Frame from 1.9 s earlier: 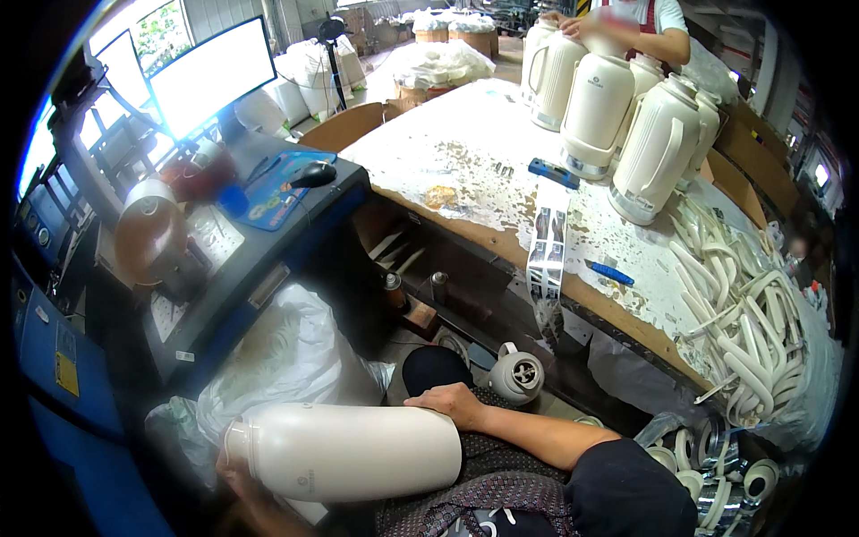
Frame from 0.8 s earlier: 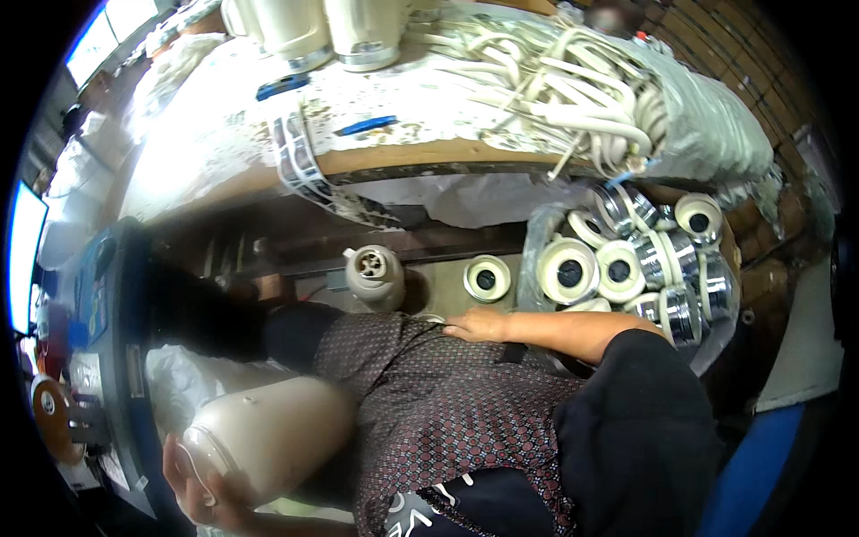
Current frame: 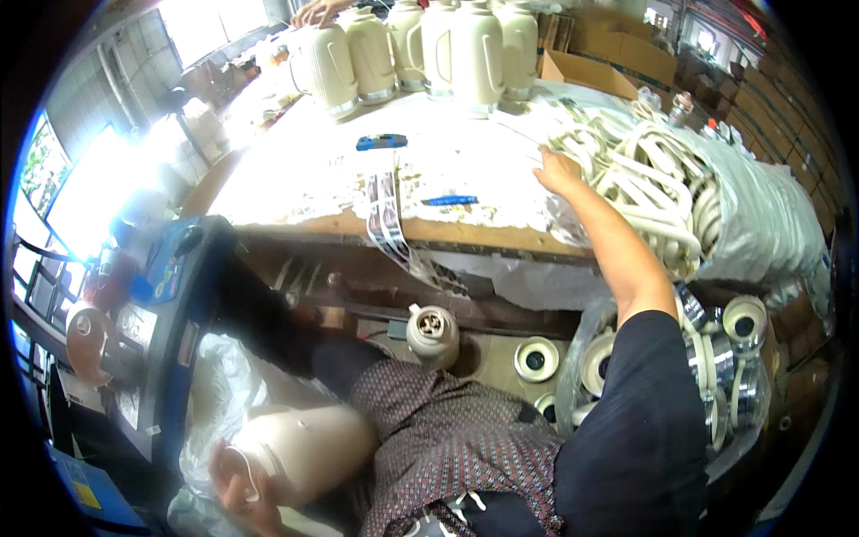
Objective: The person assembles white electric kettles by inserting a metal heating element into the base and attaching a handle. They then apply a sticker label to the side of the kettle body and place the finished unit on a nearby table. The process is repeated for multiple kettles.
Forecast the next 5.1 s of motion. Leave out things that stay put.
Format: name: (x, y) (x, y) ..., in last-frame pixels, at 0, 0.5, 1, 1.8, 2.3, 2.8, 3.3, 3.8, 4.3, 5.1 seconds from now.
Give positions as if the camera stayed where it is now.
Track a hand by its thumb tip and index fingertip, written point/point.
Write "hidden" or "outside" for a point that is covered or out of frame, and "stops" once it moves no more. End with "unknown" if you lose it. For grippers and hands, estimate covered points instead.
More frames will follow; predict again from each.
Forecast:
white kettle body: (298, 454) (314, 401) (319, 395) (300, 439) (282, 462) (292, 459) (273, 464) (289, 452) (309, 435) (291, 403)
white U-shaped handle: hidden hidden (564, 109) (424, 336) (215, 357) (228, 396) (234, 394) (244, 375) (258, 376) (253, 339)
left hand: (260, 470)/(250, 484) (303, 399)/(282, 416) (324, 389)/(303, 401) (273, 437)/(262, 459) (290, 477)/(283, 501) (352, 489)/(309, 493) (274, 449)/(261, 425) (279, 435)/(266, 412) (294, 448)/(273, 426) (267, 394)/(258, 378)
right hand: (535, 169)/(539, 154) (543, 144)/(541, 141) (578, 109)/(583, 100) (456, 382)/(460, 384) (265, 369)/(264, 370) (294, 414)/(282, 407) (274, 447)/(258, 428) (297, 433)/(282, 427) (338, 434)/(312, 440) (299, 342)/(283, 356)

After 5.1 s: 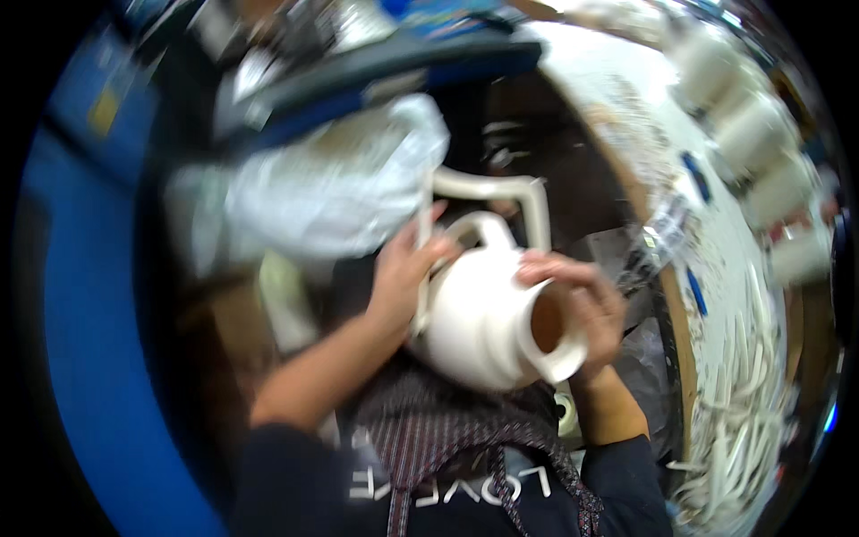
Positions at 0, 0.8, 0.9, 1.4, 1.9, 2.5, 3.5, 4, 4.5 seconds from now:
white kettle body: (490, 315) (447, 344) (358, 313) (551, 166) (492, 375) (469, 354) (470, 377) (455, 380) (469, 367)
white U-shaped handle: (486, 187) (452, 151) (382, 129) (494, 328) (406, 385) (399, 360) (394, 420) (398, 426) (435, 427)
chrome-banded kettle base: hidden hidden hidden hidden hidden (648, 510) (622, 372) (582, 376) (595, 314)
left hand: (441, 248)/(435, 214) (373, 230)/(381, 243) (310, 198)/(316, 200) (408, 349)/(440, 307) (501, 315)/(515, 286) (447, 259)/(446, 261) (419, 319)/(433, 332) (381, 304)/(410, 327) (370, 313)/(380, 318)
right hand: (580, 289)/(543, 272) (541, 368)/(561, 341) (556, 357)/(602, 299) (614, 173)/(591, 176) (618, 388)/(609, 373) (639, 515)/(658, 524) (585, 430)/(655, 366) (554, 454)/(612, 388) (606, 337)/(606, 309)

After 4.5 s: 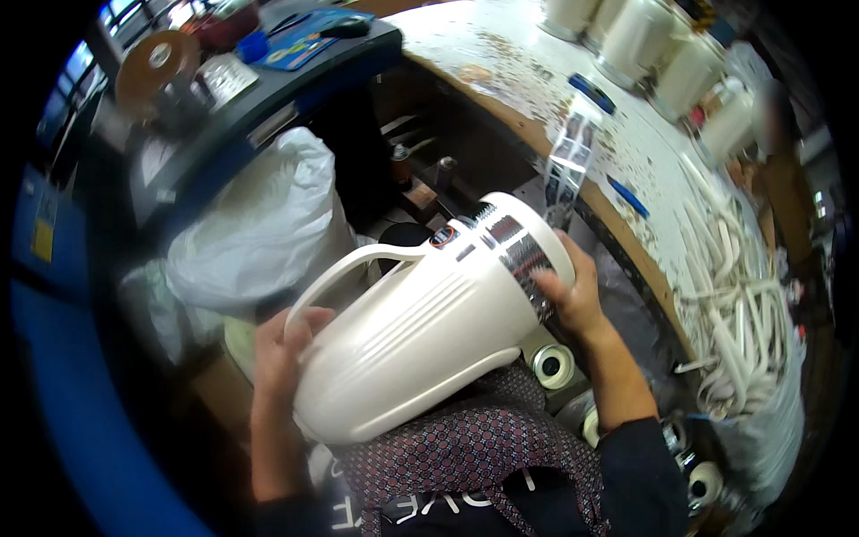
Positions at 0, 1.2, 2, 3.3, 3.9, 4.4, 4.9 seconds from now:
white kettle body: (413, 342) (470, 308) (510, 349) (463, 271) (483, 368) (373, 372) (354, 366)
white U-shaped handle: (403, 409) (416, 355) (415, 382) (411, 331) hidden hidden hidden
chrome-banded kettle base: (521, 250) (490, 234) (535, 308) (523, 252) (516, 285) (476, 382) (462, 372)
left hand: (307, 324)/(322, 327) (317, 300)/(346, 318) (288, 336)/(313, 322) (255, 299)/(272, 277) (226, 440)/(203, 347) (168, 317)/(192, 285) (189, 295)/(201, 269)
right hand: (538, 267)/(532, 241) (524, 186)/(484, 184) (590, 298)/(571, 276) (549, 232)/(534, 229) (542, 265)/(511, 266) (427, 333)/(419, 294) (438, 377)/(440, 309)

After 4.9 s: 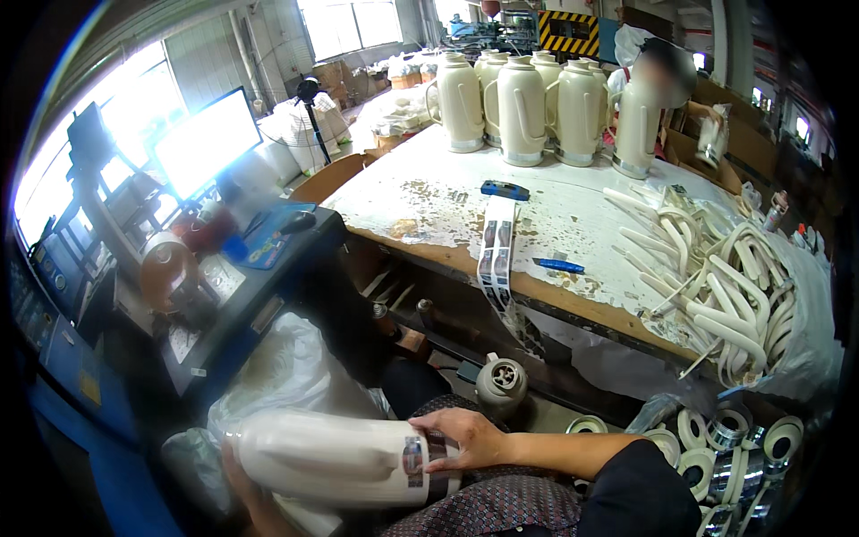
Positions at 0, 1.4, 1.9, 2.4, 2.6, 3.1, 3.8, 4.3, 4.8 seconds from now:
white kettle body: (336, 459) (593, 131) stops
chrome-banded kettle base: (446, 463) (582, 178) stops
sticker label: hidden hidden (507, 232) (501, 232) (501, 232) (455, 331) (378, 396) (363, 465) (370, 385)
white kettle body: hidden hidden hidden hidden hidden hidden outside outside (284, 525)
left hand: (230, 441)/(236, 424) (472, 459)/(479, 430) (472, 457)/(479, 427) (470, 455)/(473, 426) (470, 453)/(473, 426) (451, 446)/(424, 400) (333, 517)/(332, 517) outside outside/(265, 526)
right hand: (426, 471)/(411, 421) (532, 207)/(539, 185) (498, 233)/(514, 221) (505, 229)/(506, 221) (508, 230)/(506, 225) (464, 319)/(461, 313) (384, 385)/(386, 387) (377, 453)/(378, 449) (378, 414)/(365, 391)

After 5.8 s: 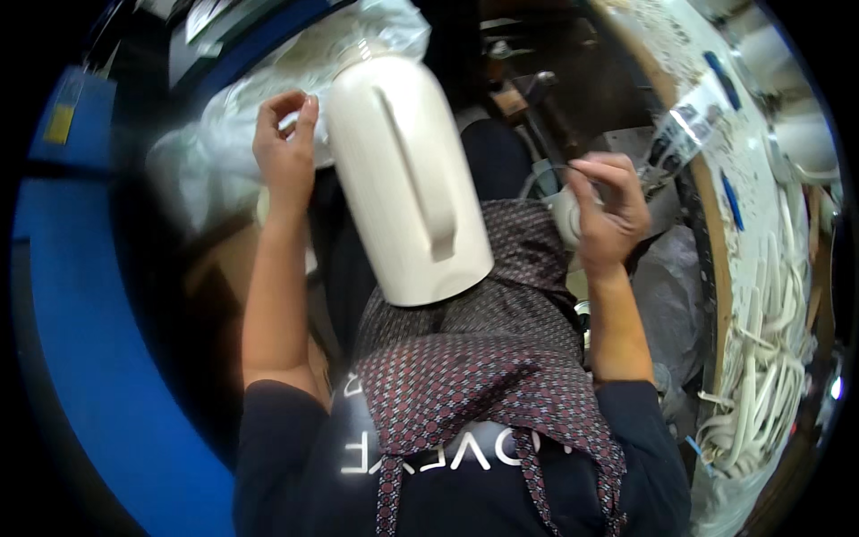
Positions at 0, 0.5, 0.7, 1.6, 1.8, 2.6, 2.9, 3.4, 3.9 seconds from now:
sticker label: (553, 172) (447, 279) (446, 278) (447, 278) (450, 275) (456, 267) hidden hidden hidden
left hand: (307, 111)/(306, 108) (417, 291)/(406, 304) (416, 288)/(401, 304) (418, 289)/(400, 302) (421, 287)/(400, 299) (437, 306)/(438, 286) (442, 276)/(461, 260) (436, 268)/(453, 260) (421, 276)/(436, 258)
right hand: (554, 174)/(568, 162) (466, 275)/(468, 268) (463, 274)/(467, 270) (466, 268)/(489, 225) (449, 284)/(475, 213) (490, 253)/(514, 201) (484, 236)/(509, 194) stops

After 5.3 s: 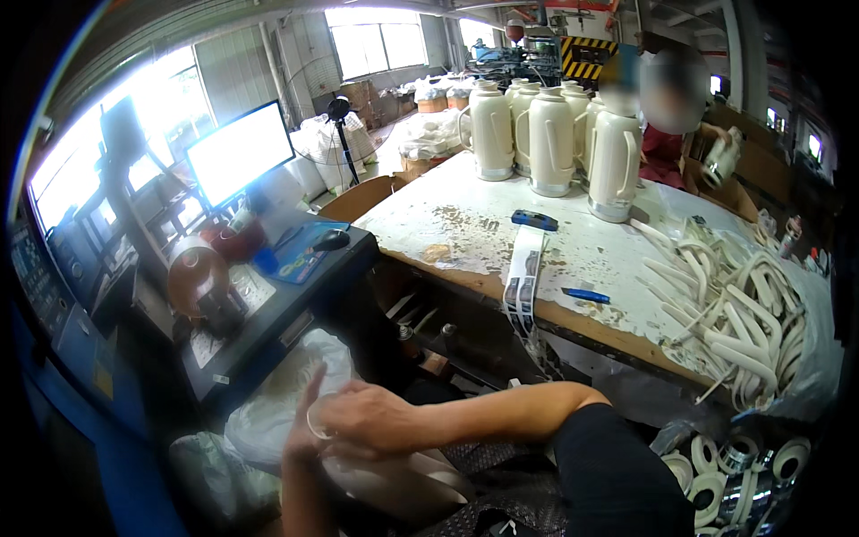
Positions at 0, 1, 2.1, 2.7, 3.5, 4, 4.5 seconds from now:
white kettle body: (383, 473) (383, 437) (381, 455) (383, 459) (423, 448) (441, 458) (444, 461)
white sealing ring: hidden hidden hidden (459, 413) (407, 436) hidden hidden
left hand: (331, 446)/(324, 361) (376, 436)/(307, 384) (385, 479)/(361, 475) (385, 479)/(362, 470) (431, 460)/(351, 409) (448, 472)/(391, 401) (450, 468)/(402, 400)
right hand: (326, 453)/(335, 428) (361, 432)/(367, 421) (312, 385)/(308, 382) (461, 428)/(459, 417) (430, 457)/(427, 454) (430, 453)/(428, 452) (445, 457)/(442, 455)

